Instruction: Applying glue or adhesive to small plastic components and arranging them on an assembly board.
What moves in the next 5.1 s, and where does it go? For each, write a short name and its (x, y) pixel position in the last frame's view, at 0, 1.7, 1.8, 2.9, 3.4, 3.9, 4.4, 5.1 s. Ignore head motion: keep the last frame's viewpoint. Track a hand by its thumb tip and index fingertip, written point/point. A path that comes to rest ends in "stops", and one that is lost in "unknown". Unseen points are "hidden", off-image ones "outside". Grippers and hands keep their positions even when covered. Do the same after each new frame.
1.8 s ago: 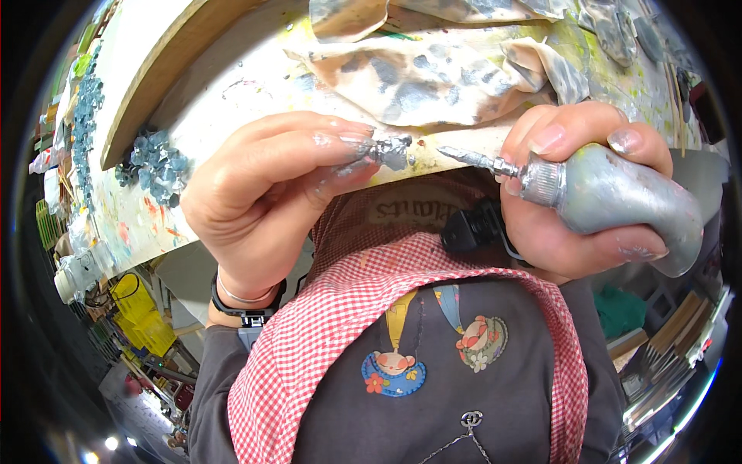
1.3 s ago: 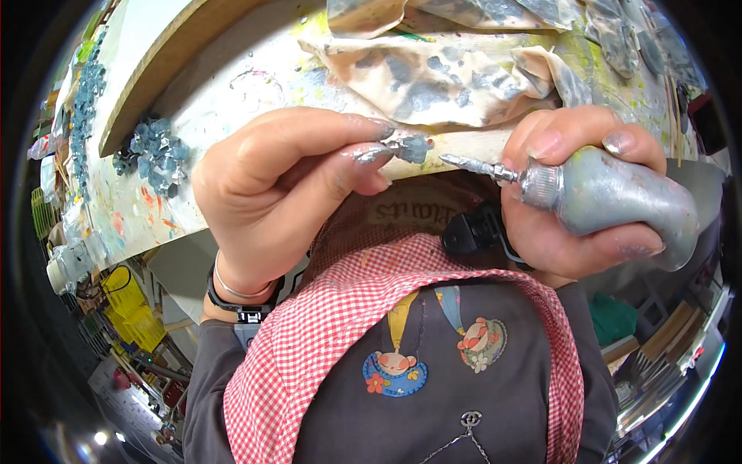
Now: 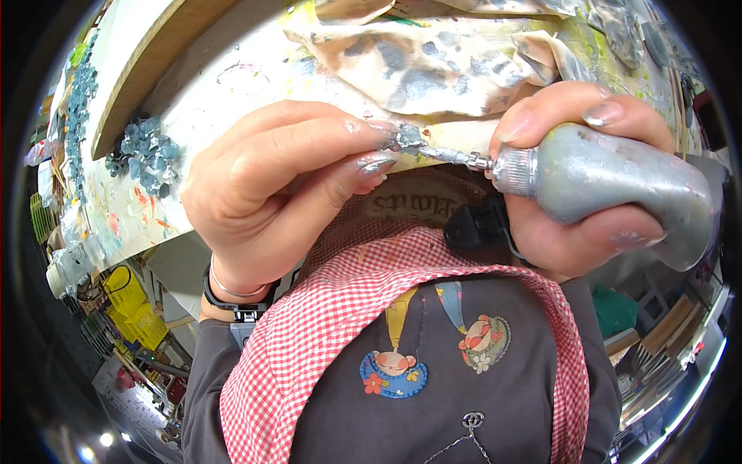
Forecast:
silver squeeze bottle with needle tip: (609, 180) (603, 167) (603, 167) (609, 169) (602, 147) (599, 155) (603, 175) (607, 150)
left hand: (346, 154)/(363, 130) (355, 161)/(369, 134) (354, 161)/(367, 135) (357, 143)/(367, 128) (351, 152)/(364, 134) (352, 151)/(361, 136) (342, 146)/(351, 131) (340, 163)/(353, 135)
right hand: (667, 254)/(634, 98) (652, 261)/(623, 94) (650, 260)/(623, 91) (669, 249)/(627, 88) (677, 240)/(596, 73) (651, 269)/(595, 102) (650, 272)/(622, 98) (666, 268)/(596, 85)

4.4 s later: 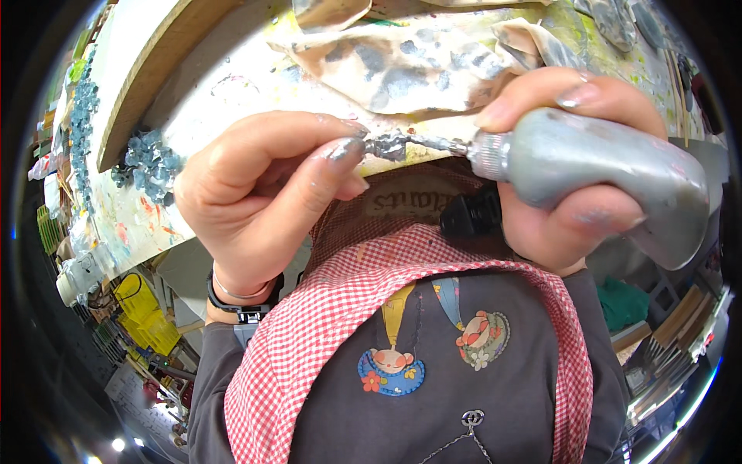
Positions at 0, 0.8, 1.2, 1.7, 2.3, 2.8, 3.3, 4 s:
silver squeeze bottle with needle tip: (594, 165) (595, 138) (602, 134) (684, 175) (675, 158) (672, 163) stops
small blue-gray plastic component: (387, 145) (392, 141) (395, 127) (189, 30) hidden hidden hidden hidden
left hand: (331, 150)/(339, 134) (332, 166)/(341, 139) (331, 149)/(347, 122) (184, 48)/(176, 33) unknown
right hand: (650, 268)/(609, 81) (666, 264)/(580, 70) (683, 216)/(572, 37) (706, 209)/(667, 129) (693, 185)/(669, 126) (689, 188)/(664, 133) (683, 177)/(662, 129) (683, 187)/(663, 136)

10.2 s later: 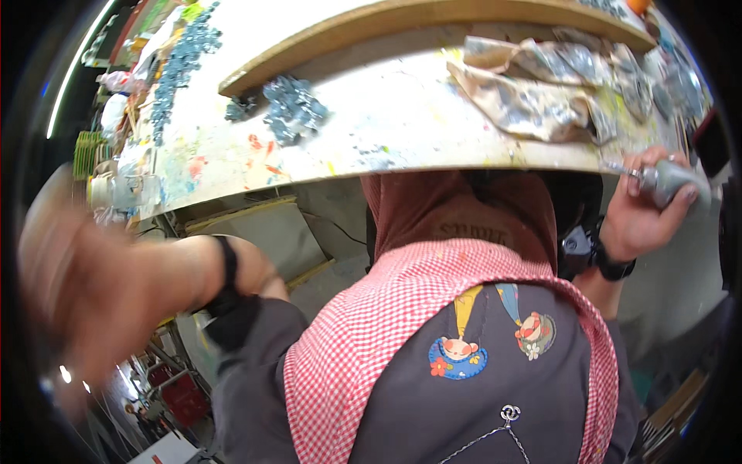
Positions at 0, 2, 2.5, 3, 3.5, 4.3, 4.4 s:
silver squeeze bottle with needle tip: (672, 183) (638, 161) (638, 158) (632, 157) (638, 155) (642, 140) (641, 140)
right hand: (697, 203)/(674, 155) (671, 171)/(632, 124) (668, 166)/(629, 120) (662, 168)/(623, 116) (669, 166)/(629, 110) (670, 143)/(630, 102) (670, 143)/(629, 102)

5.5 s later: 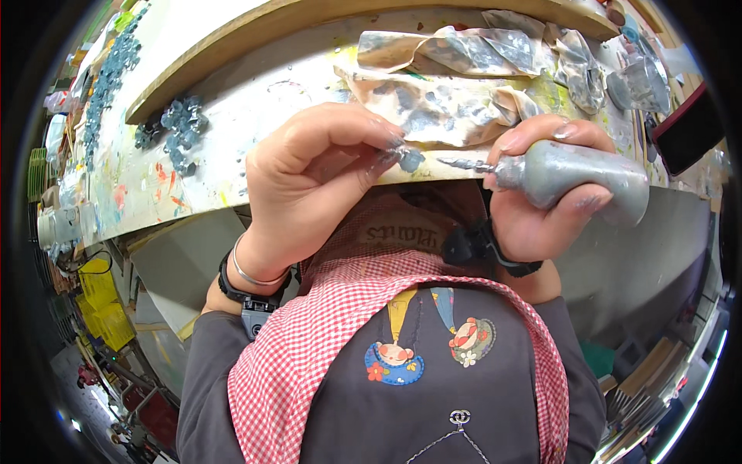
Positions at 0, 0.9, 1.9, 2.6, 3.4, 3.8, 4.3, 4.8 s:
silver squeeze bottle with needle tip: (574, 176) (555, 159) (551, 156) (555, 182) (555, 174) (563, 183) (553, 179) (569, 186)
right hand: (617, 209)/(565, 120) (591, 194)/(538, 102) (578, 184)/(534, 101) (603, 243)/(565, 128) (598, 241)/(561, 116) (607, 241)/(573, 124) (590, 238)/(554, 124) (616, 239)/(581, 128)

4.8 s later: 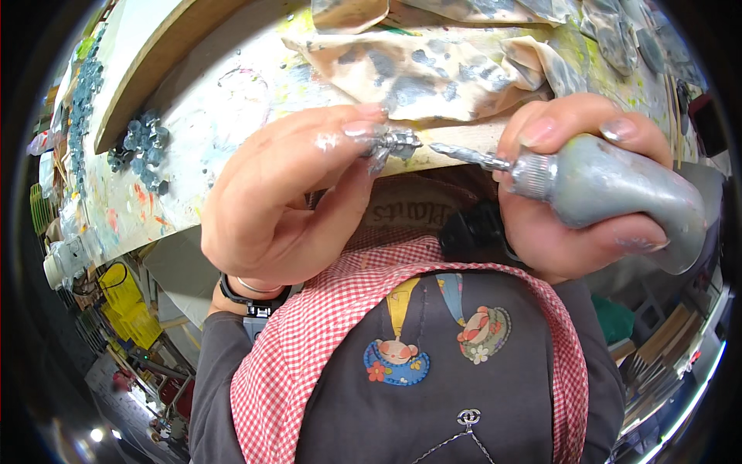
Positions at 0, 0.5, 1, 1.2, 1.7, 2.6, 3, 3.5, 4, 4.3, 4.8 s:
silver squeeze bottle with needle tip: (617, 189) (593, 175) (612, 178) (607, 178) (615, 163) (631, 178) (627, 156) (622, 171) (619, 176) (625, 174) (620, 182)
small blue-gray plastic component: (398, 144) (403, 140) (410, 144) (415, 142) (408, 143) (402, 140) (404, 146) (407, 144) (409, 146) (410, 146) (405, 154)
left hand: (353, 159)/(349, 129) (366, 156)/(362, 130) (372, 161)/(370, 135) (372, 161)/(374, 137) (364, 161)/(368, 140) (344, 162)/(350, 149) (354, 163)/(364, 166) (363, 168)/(378, 167) (364, 174)/(382, 166) (362, 167)/(386, 154) (361, 153)/(364, 126)
right hand: (663, 264)/(638, 110) (645, 260)/(606, 89) (662, 263)/(628, 108) (665, 271)/(662, 135) (666, 252)/(605, 84) (676, 248)/(633, 103) (709, 258)/(642, 73) (690, 267)/(633, 95) (677, 259)/(648, 110) (677, 254)/(634, 104) (666, 281)/(633, 114)

